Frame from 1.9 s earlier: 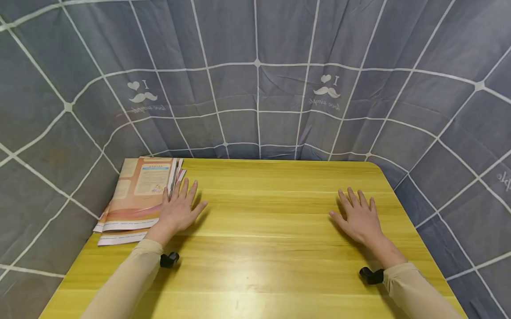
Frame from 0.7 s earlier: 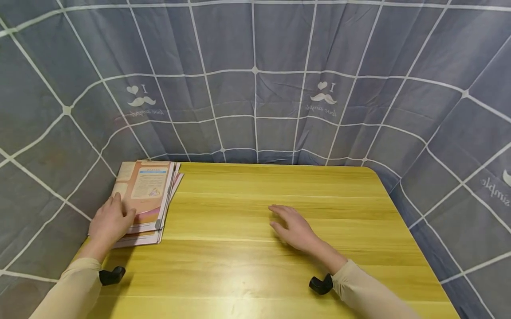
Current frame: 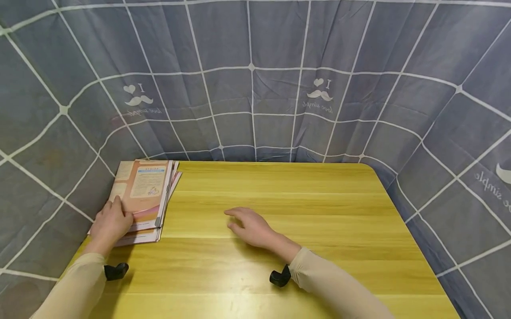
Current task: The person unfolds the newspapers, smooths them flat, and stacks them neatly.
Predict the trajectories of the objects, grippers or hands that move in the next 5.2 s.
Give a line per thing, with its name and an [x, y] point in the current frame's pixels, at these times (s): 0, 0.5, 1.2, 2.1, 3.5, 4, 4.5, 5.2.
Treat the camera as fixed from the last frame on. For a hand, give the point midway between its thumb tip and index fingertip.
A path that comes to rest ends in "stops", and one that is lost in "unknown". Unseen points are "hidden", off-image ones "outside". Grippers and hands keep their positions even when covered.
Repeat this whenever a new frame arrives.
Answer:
newspaper with orange back page: [140, 193] [140, 193] [143, 190] [161, 185] [237, 183] [260, 185] [279, 191] [289, 197]
left hand: [117, 206] [117, 208] [111, 205] [131, 192] [208, 189] [232, 192] [253, 197] [267, 205]
right hand: [223, 219] [207, 223] [207, 223] [213, 209] [258, 191] [281, 190] [300, 195] [310, 202]

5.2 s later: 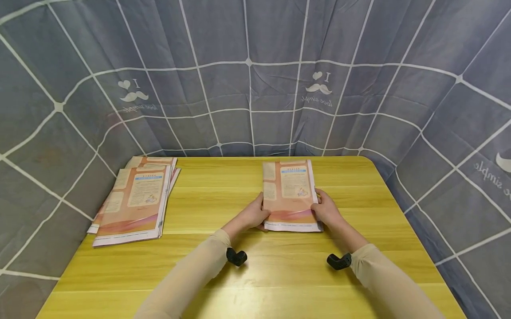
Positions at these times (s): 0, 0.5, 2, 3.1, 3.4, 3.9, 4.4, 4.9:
newspaper with orange back page: [290, 194] [289, 196] [287, 196] [279, 193] [276, 192] [267, 192] [260, 194] [269, 200]
left hand: [269, 203] [267, 202] [268, 215] [261, 170] [253, 159] [230, 160] [213, 171] [217, 186]
right hand: [311, 198] [310, 197] [309, 206] [277, 200] [262, 196] [258, 202] [297, 204] [305, 206]

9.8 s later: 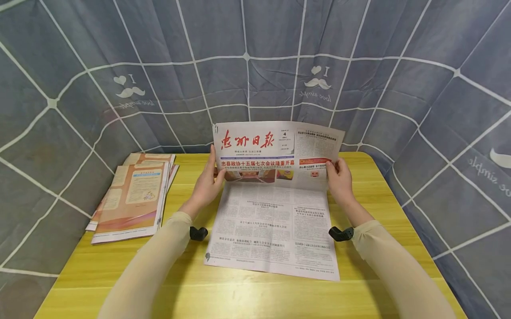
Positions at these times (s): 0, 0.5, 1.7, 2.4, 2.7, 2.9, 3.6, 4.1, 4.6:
newspaper with orange back page: [274, 195] [277, 197] [276, 203] [279, 214] stops
left hand: [218, 158] [225, 164] [225, 165] [229, 173] [230, 176] [232, 179] [235, 185] [260, 193] [286, 214]
right hand: [326, 161] [328, 159] [320, 176] [319, 173] [317, 177] [317, 180] stops

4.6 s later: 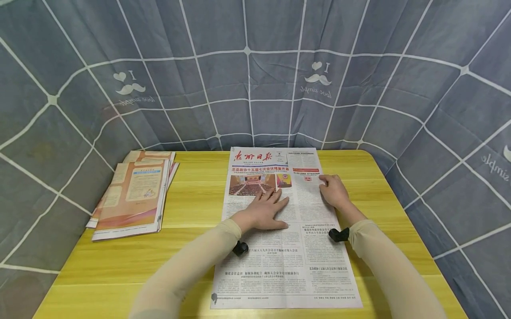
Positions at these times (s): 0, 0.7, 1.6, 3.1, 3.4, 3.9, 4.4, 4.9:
right hand: [319, 179] [331, 190] [325, 189] [315, 188] [314, 190] [314, 192] [323, 193] [335, 194]

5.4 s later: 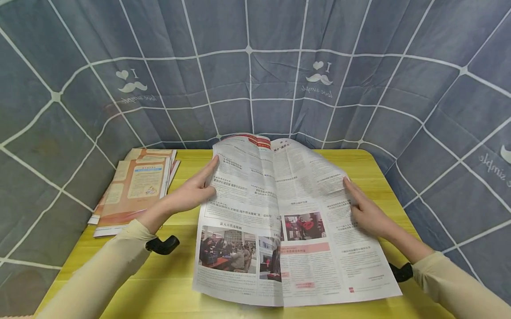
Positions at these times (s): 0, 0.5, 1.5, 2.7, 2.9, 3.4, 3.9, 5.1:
left hand: [214, 171] [204, 171] [187, 167] [183, 182] [184, 184] [183, 190] [182, 195] [185, 203]
right hand: [345, 191] [360, 186] [370, 179] [386, 180] [389, 180] [389, 190] [385, 203] [388, 207]

